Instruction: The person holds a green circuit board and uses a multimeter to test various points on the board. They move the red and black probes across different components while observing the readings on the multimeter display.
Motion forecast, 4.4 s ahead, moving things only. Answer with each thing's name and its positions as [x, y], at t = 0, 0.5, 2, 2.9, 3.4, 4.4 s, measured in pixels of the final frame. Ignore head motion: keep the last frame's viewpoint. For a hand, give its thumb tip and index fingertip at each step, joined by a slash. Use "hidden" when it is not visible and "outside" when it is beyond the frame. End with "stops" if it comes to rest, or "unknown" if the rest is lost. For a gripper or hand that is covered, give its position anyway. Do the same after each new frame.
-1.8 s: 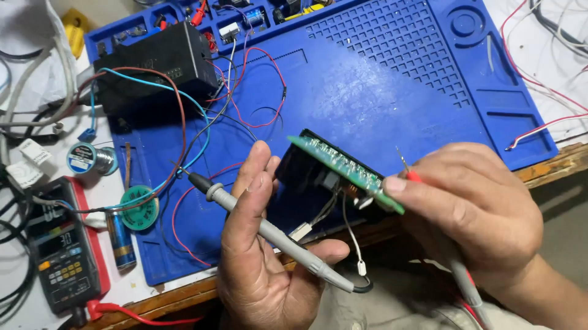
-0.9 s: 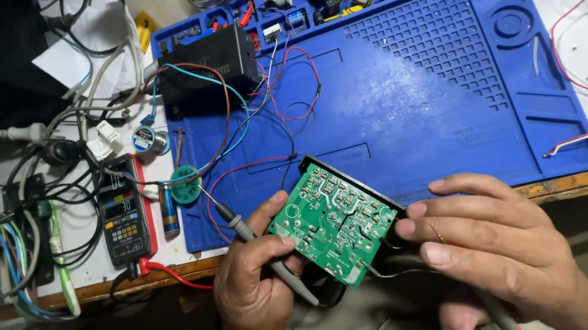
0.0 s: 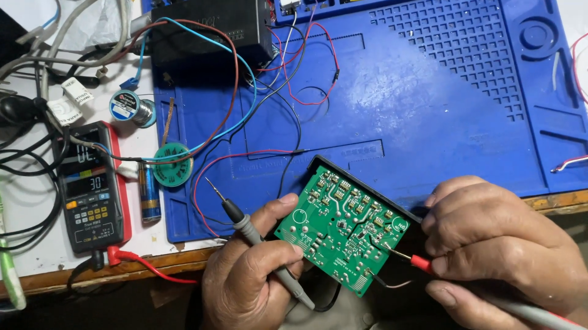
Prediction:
gray multimeter probe with black tip: [265, 249] [265, 252] [268, 259] [335, 300] [321, 300] [318, 303]
left hand: [300, 251]/[294, 253] [300, 253]/[295, 257] [302, 253]/[296, 260] outside/[339, 277] [325, 310]/[332, 275] [323, 308]/[330, 275]
right hand: [431, 287]/[437, 271] [424, 289]/[437, 277] [417, 271]/[429, 262] stops

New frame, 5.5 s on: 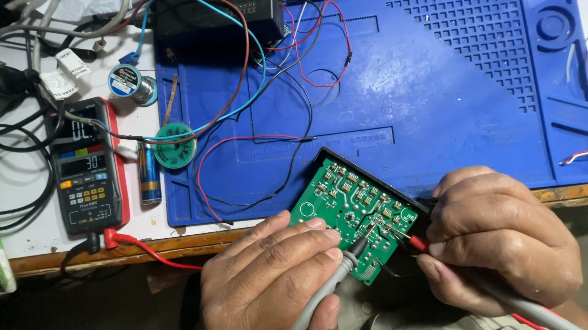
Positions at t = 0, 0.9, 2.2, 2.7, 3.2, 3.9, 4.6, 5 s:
left hand: [333, 294]/[338, 261] [332, 288]/[337, 262] [332, 292]/[338, 265] [330, 287]/[336, 255] stops
right hand: [420, 260]/[440, 255] [421, 256]/[439, 253] [414, 253]/[433, 247] [421, 257]/[437, 248] [418, 258]/[434, 249] [416, 260]/[432, 251] stops

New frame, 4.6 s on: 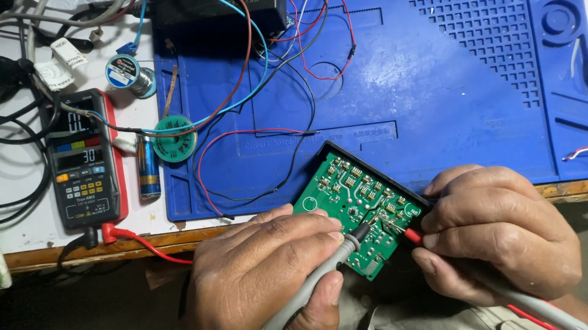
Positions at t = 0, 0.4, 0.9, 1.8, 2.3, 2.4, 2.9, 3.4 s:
gray multimeter probe with black tip: [322, 272] [321, 272] [311, 276] [310, 273] [306, 273] [304, 274] [293, 280] [296, 279]
left hand: [335, 273]/[337, 248] [333, 271]/[337, 246] [327, 276]/[336, 247] [326, 273]/[333, 247] [325, 271]/[333, 244] [323, 273]/[329, 245] [310, 282]/[320, 248] [313, 282]/[321, 251]

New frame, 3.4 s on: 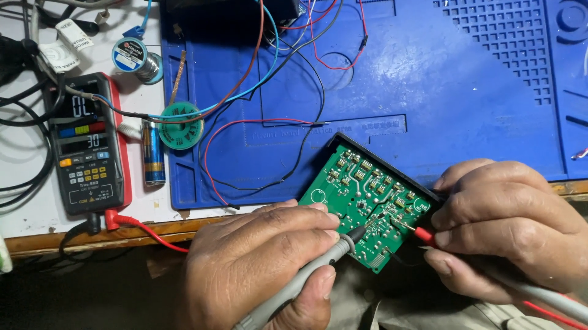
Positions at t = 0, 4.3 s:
gray multimeter probe with red tip: [494, 274] [505, 250]
right hand: [426, 255]/[440, 240] [452, 234]/[460, 202]

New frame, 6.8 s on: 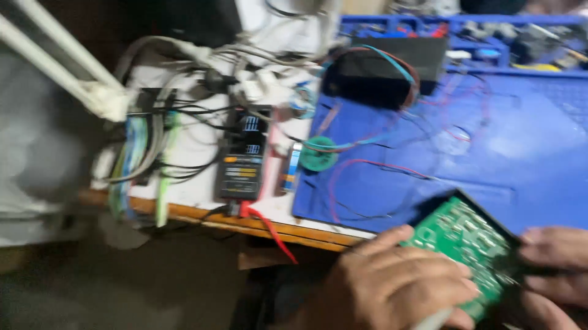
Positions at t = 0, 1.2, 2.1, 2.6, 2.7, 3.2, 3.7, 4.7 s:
green circuit board with black panel: [459, 252] [490, 246] [475, 248] [468, 223] [468, 219] [481, 249] [497, 246] [495, 247]
gray multimeter probe with black tip: [432, 321] [449, 256] [472, 256] [484, 248] [484, 246] [447, 248] [434, 249] [446, 262]
left hand: [476, 318]/[471, 292] [515, 272]/[489, 251] [514, 280]/[497, 255] [497, 273]/[490, 264] [491, 266]/[484, 258] [508, 270]/[488, 250] [504, 268]/[486, 247] [519, 280]/[495, 251]
right hand: [539, 312]/[527, 283] [524, 309]/[532, 295] [519, 319]/[520, 302] unknown

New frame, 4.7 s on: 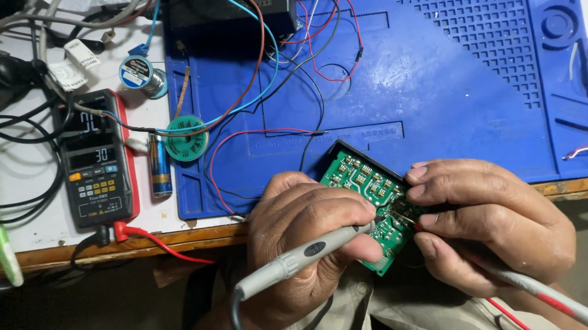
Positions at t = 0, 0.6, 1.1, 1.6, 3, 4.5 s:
green circuit board with black panel: [371, 205] [340, 201] [363, 214] [376, 208] [377, 206] [378, 176]
gray multimeter probe with black tip: [312, 249] [346, 246] [307, 248] [300, 230] [325, 211] [336, 253]
gray multimeter probe with red tip: [492, 267] [494, 271] [495, 275] [510, 279] [459, 219] [515, 244]
left hand: [381, 252]/[365, 216] [347, 250]/[331, 227] [365, 260]/[356, 225] [365, 242]/[363, 205] [370, 226]/[377, 226] [386, 234]/[371, 211]

